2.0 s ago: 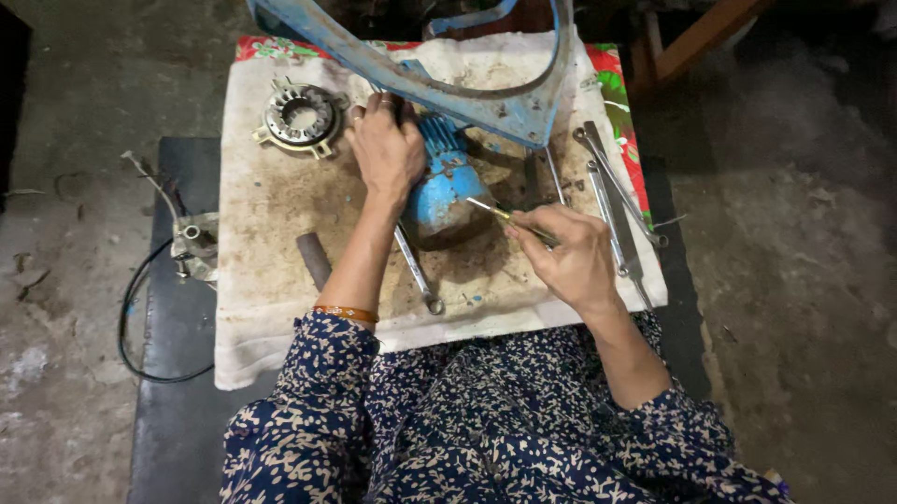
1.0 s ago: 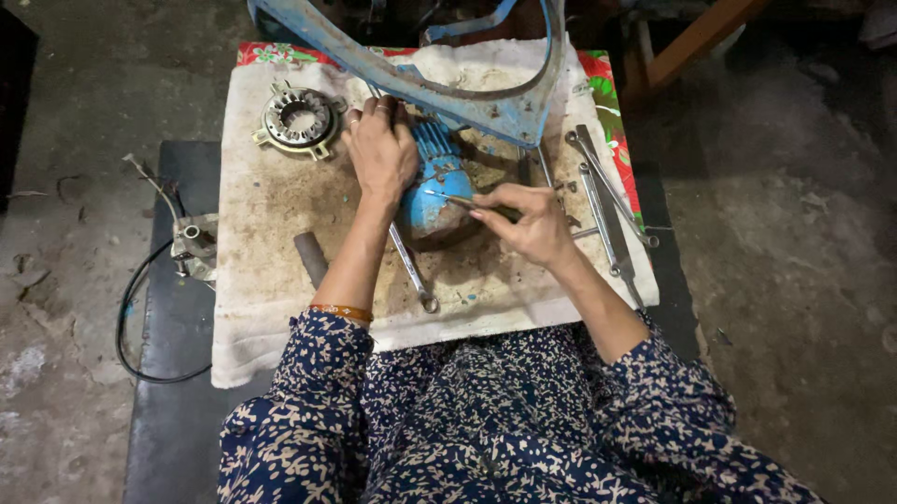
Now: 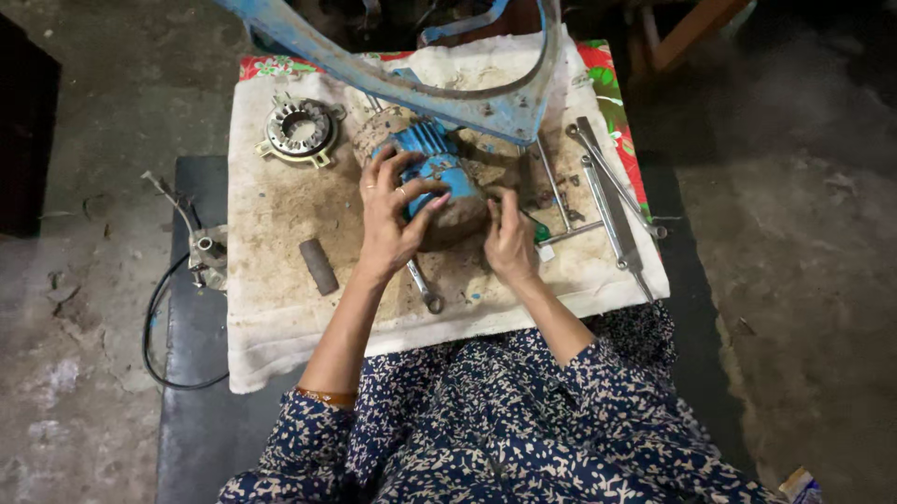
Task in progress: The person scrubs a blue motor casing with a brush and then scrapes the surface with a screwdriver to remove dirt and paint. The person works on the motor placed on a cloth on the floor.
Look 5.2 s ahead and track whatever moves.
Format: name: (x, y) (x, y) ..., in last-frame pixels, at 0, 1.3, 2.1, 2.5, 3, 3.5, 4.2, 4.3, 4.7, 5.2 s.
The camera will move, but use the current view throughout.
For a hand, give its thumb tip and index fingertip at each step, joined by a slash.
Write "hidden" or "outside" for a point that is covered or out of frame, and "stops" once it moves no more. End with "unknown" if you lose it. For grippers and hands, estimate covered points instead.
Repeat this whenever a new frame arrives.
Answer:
thin metal-tipped scraping tool with yellowish handle: (493, 202) (496, 207) (496, 203) (472, 209) (470, 203) (476, 158) (443, 173) (435, 171) (437, 157) (490, 158)
left hand: (442, 206)/(441, 189) (383, 198)/(380, 197) (412, 122)/(377, 98) (408, 114)/(376, 105) (406, 119)/(364, 111) stops
right hand: (494, 209)/(494, 193) (497, 217)/(496, 195) (497, 212)/(500, 202) (476, 213)/(477, 204) (466, 205)/(470, 199) (480, 182)/(488, 151) (446, 176)/(449, 165) (453, 180)/(451, 165) (457, 165)/(456, 154) (491, 163)/(504, 154)

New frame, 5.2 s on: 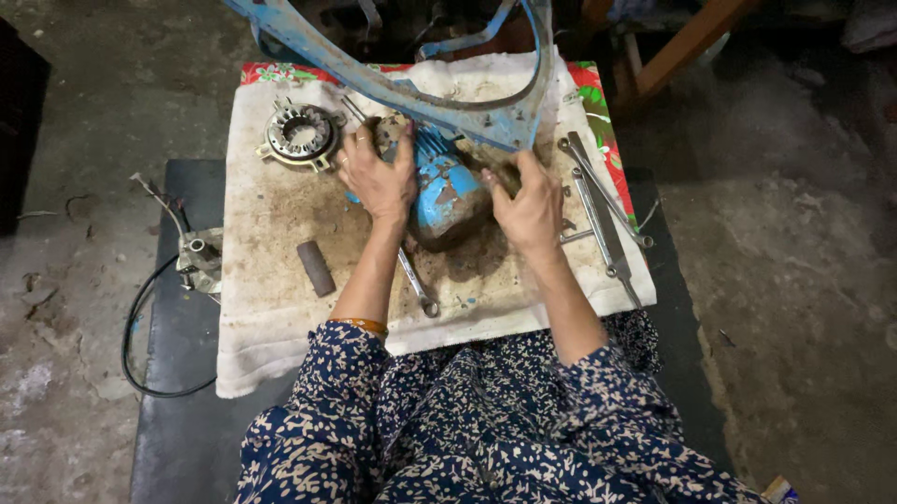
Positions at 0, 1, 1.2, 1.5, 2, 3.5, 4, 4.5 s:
thin metal-tipped scraping tool with yellowish handle: (493, 171) (429, 183) (430, 188) (501, 193) (435, 201) (487, 216) (483, 177) (490, 164)
left hand: (409, 130)/(371, 120) (410, 127)/(373, 120) (410, 129)/(373, 119) (409, 133)/(372, 121) (409, 129)/(371, 122) (399, 129)/(358, 134) (395, 132)/(355, 136) (391, 145)/(357, 140)
right hand: (494, 176)/(507, 167) (439, 188)/(444, 175) (431, 194)/(445, 182) (480, 199)/(499, 193) (425, 205)/(446, 201) (494, 233)/(490, 213) (488, 196)/(486, 185) (485, 177)/(498, 146)

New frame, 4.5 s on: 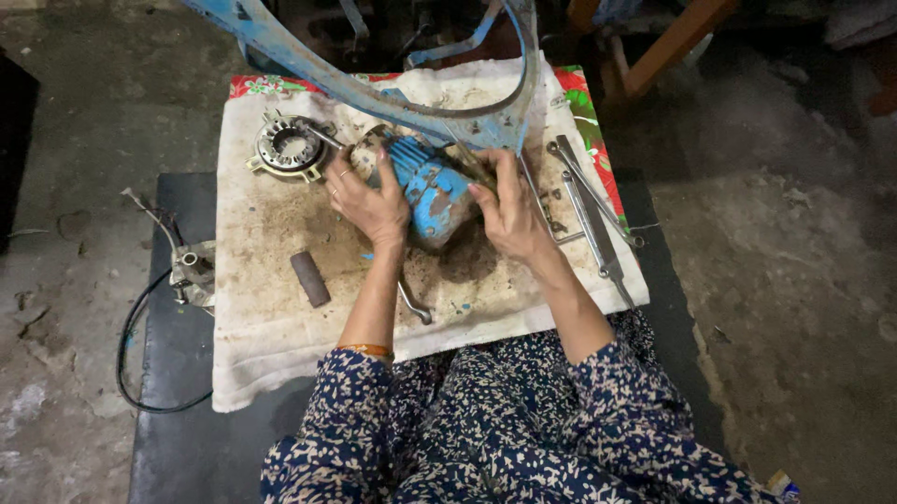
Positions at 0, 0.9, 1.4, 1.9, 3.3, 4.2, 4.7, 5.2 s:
thin metal-tipped scraping tool with yellowish handle: (478, 169) (489, 159) (484, 201) (489, 219) (490, 219) (483, 230) (479, 227) (491, 228)
left hand: (380, 152)/(346, 148) (367, 165)/(340, 156) (387, 139)/(349, 129) (393, 141)/(353, 128) (394, 139)/(354, 127) (394, 138)/(349, 122) (399, 132)/(340, 105) (397, 131)/(364, 123)
right hand: (474, 182)/(485, 151) (471, 164)/(497, 158) (489, 209)/(490, 193) (492, 223)/(494, 212) (489, 221)/(490, 218) (488, 234)/(489, 230) (475, 231)/(475, 225) (496, 235)/(497, 228)

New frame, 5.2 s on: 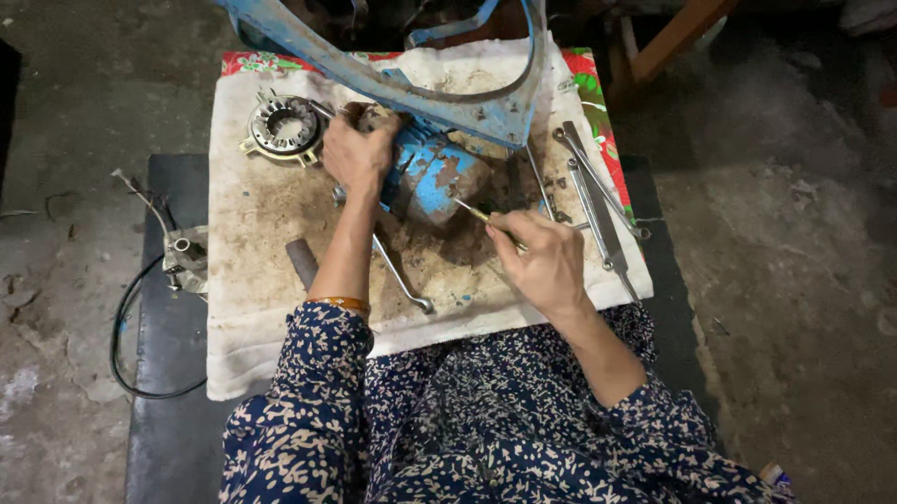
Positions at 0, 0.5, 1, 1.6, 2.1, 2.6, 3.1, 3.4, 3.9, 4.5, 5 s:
thin metal-tipped scraping tool with yellowish handle: (491, 221) (488, 222) (469, 211) (484, 222) (487, 223) (479, 219) (488, 218) (493, 221) (481, 217) (473, 214) (475, 208)
right hand: (495, 228)/(497, 221) (485, 225)/(487, 219) (476, 219)/(476, 209) (486, 230)/(487, 222) (489, 226)/(490, 222) (480, 224)/(482, 217) (492, 228)/(494, 221) (493, 229)/(494, 219) (481, 226)/(482, 216) stops

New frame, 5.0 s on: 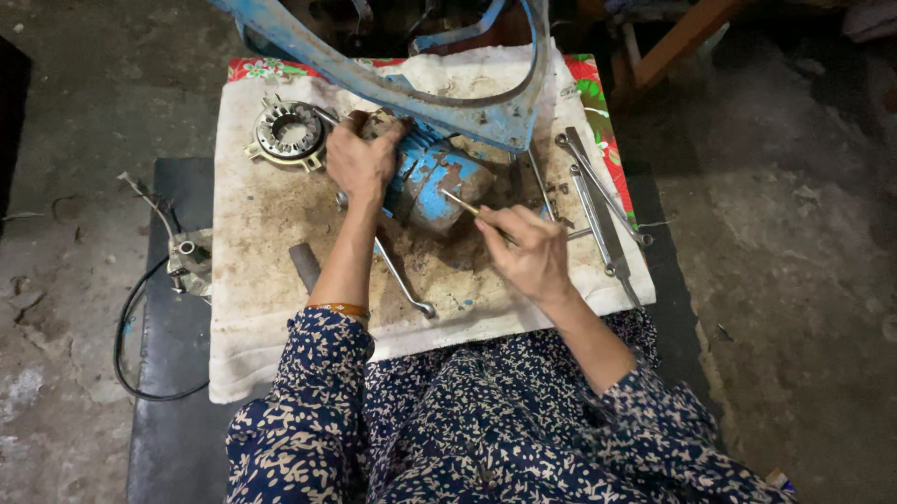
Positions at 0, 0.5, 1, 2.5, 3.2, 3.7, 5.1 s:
thin metal-tipped scraping tool with yellowish handle: (478, 214) (493, 227) (487, 223) (490, 219) (495, 211) (517, 201) (489, 218)
left hand: (400, 127)/(367, 117) (401, 127)/(367, 118) (401, 127)/(368, 116) (402, 129)/(367, 123) (403, 131)/(370, 120) (403, 131)/(369, 123) (419, 131)/(381, 134)
right hand: (485, 225)/(487, 218) (489, 231)/(489, 221) (492, 231)/(494, 222) (497, 229)/(499, 220) (507, 216)/(506, 213) (518, 210)/(520, 205) (490, 222)/(494, 213)

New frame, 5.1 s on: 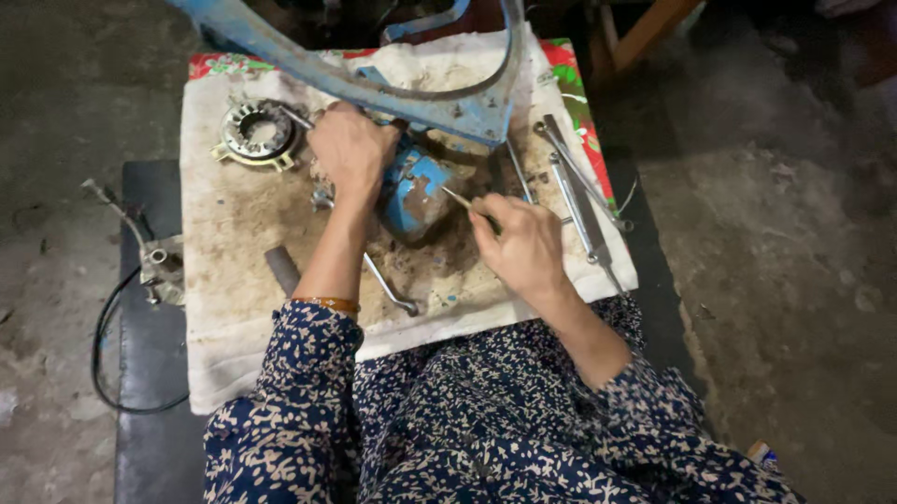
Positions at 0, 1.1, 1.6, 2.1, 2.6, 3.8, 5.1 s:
left hand: (402, 120)/(362, 124) (401, 119)/(361, 120) (392, 120)/(361, 117) (395, 109)/(364, 115) (391, 107)/(378, 109) (396, 117)/(371, 117) (398, 126)/(364, 129)
right hand: (477, 213)/(480, 205) (475, 231)/(478, 225) (469, 205)/(473, 201) (473, 227)/(476, 219) (472, 222)/(475, 216) (466, 207)/(471, 204) (456, 203)/(460, 198)

